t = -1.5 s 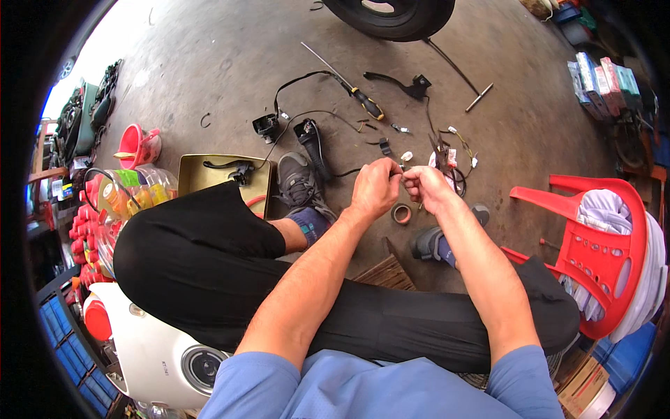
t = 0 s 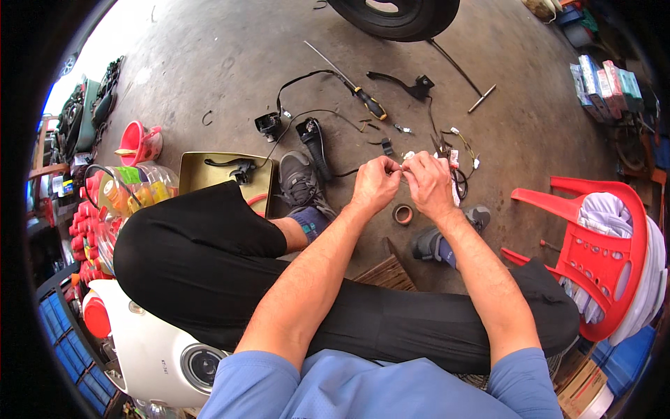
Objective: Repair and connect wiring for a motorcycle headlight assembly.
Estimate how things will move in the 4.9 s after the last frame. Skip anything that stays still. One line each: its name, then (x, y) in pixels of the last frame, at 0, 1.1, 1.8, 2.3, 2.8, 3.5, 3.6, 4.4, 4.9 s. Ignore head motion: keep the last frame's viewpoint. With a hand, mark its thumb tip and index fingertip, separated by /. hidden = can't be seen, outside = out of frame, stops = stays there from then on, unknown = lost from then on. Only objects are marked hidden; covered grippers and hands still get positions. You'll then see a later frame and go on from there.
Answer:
right hand: (409, 174)/(410, 168) (407, 172)/(411, 170) (409, 173)/(412, 168) (411, 168)/(410, 174) (408, 169)/(412, 167) (409, 170)/(410, 165) (409, 169)/(411, 166) (417, 161)/(419, 164) (408, 169)/(412, 173)

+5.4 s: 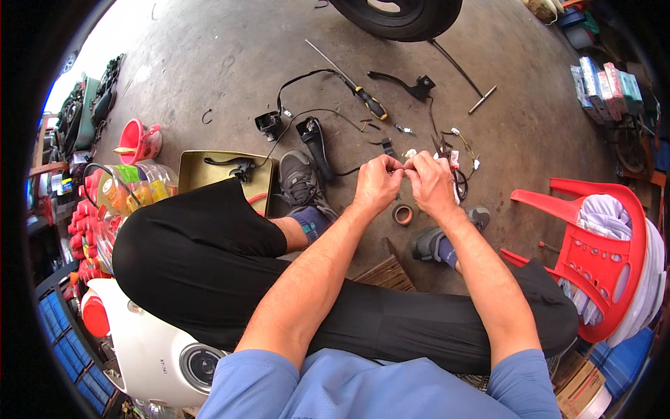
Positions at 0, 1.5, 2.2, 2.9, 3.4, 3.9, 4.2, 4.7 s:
roll of black electrical tape: (403, 215) (403, 215) (403, 215) (403, 215) (403, 215) (403, 215) (400, 213) (418, 196)
left hand: (400, 171)/(396, 169) (395, 174)/(399, 172) (396, 172)/(395, 176) (395, 170)/(395, 177) (397, 175)/(395, 179) (394, 177)/(394, 184) (395, 171)/(395, 178) (397, 172)/(399, 175)
right hand: (411, 172)/(413, 168) (410, 173)/(407, 163) (400, 175)/(400, 171) (407, 174)/(409, 171) (407, 174)/(410, 172) (417, 169)/(420, 163) (402, 214)/(408, 213) (416, 207)/(419, 203)

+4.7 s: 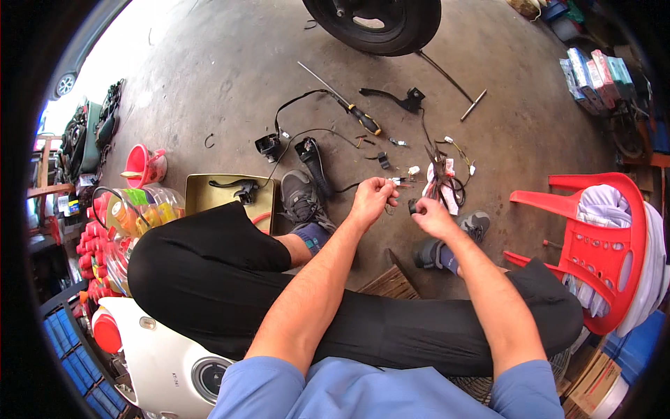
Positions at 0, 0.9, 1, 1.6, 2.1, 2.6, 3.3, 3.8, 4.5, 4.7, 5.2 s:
roll of black electrical tape: (415, 206) (408, 206) (409, 206) (419, 208) (412, 213) (408, 212) (407, 214) (404, 206) (402, 203) stops
left hand: (392, 185)/(395, 188) (401, 202)/(394, 191) (401, 202)/(395, 192) (400, 201)/(399, 194) (396, 204)/(397, 194) (396, 205)/(399, 193) (397, 204)/(402, 192) (397, 200)/(393, 194) (393, 197)/(389, 196) stops
right hand: (414, 217)/(418, 213) (411, 214)/(415, 207) (411, 213)/(416, 206) (418, 205)/(419, 202) (404, 198)/(406, 201) (402, 197)/(402, 200) (401, 198)/(402, 202) (403, 196)/(404, 199) (400, 200)/(401, 197) (398, 204)/(399, 199) (396, 207)/(404, 191)

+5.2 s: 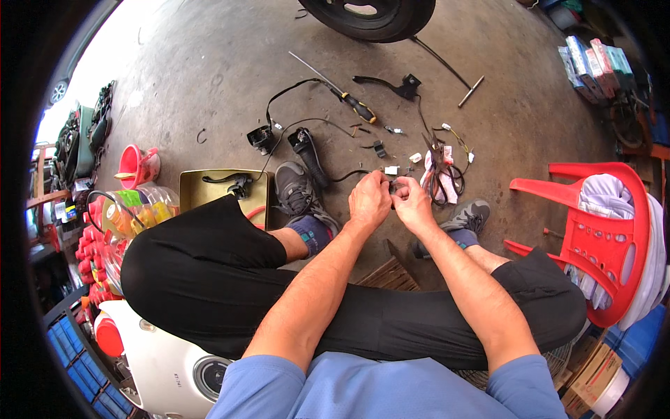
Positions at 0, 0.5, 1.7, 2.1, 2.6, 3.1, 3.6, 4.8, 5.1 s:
roll of black electrical tape: (396, 189) (396, 194) (394, 198) (398, 212) (397, 210) hidden hidden hidden hidden
right hand: (392, 196)/(401, 180) (395, 197)/(403, 183) (398, 200)/(400, 195) (397, 197)/(397, 199) (399, 192)/(396, 194) (404, 203)/(410, 192) (394, 183)/(397, 184) (397, 184)/(398, 185) (396, 183)/(391, 187)

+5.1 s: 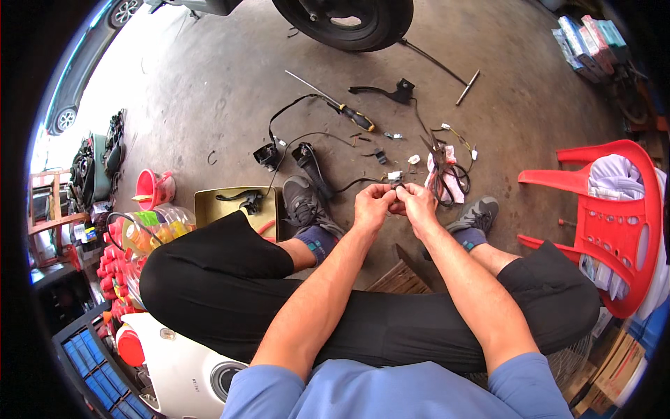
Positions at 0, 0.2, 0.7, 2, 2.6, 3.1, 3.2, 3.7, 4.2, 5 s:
black wiring cable with white connector: (394, 185) (390, 185) (391, 183) (384, 195) (386, 192) (383, 196) (388, 197) (390, 194) (394, 197) (390, 202)
left hand: (394, 190)/(392, 190) (390, 190)/(388, 191) (390, 188)/(387, 192) (377, 194)/(371, 195) (383, 201)/(382, 194) (387, 206)/(378, 199) (388, 206)/(381, 201) (387, 203)/(385, 198) (392, 203)/(393, 200) (396, 205)/(398, 214)
right hand: (398, 187)/(394, 192) (395, 188)/(390, 191) (395, 186)/(392, 190) (384, 202)/(388, 204) (387, 197)/(388, 197) (390, 195)/(390, 198) (392, 197)/(393, 197) (394, 196)/(395, 198) (400, 193)/(397, 197) (399, 208)/(394, 211)

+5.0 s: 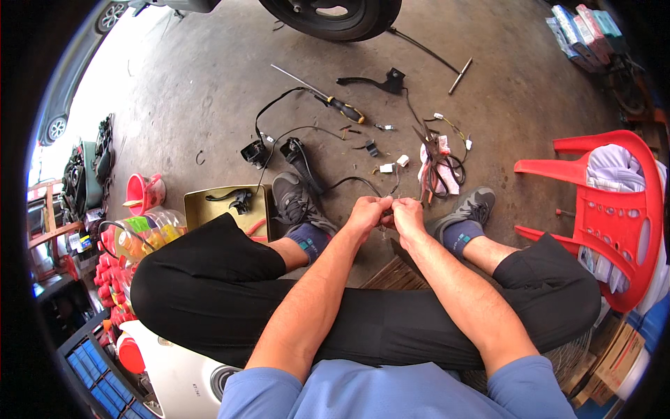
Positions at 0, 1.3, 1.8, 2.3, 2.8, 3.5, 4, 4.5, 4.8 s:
left hand: (390, 199)/(393, 208) (373, 202)/(371, 198) (378, 207)/(373, 198) (382, 208)/(374, 199) (380, 204)/(376, 201) (386, 203)/(383, 198) (389, 195)/(388, 200) (388, 192)/(386, 198) (384, 194)/(381, 198)

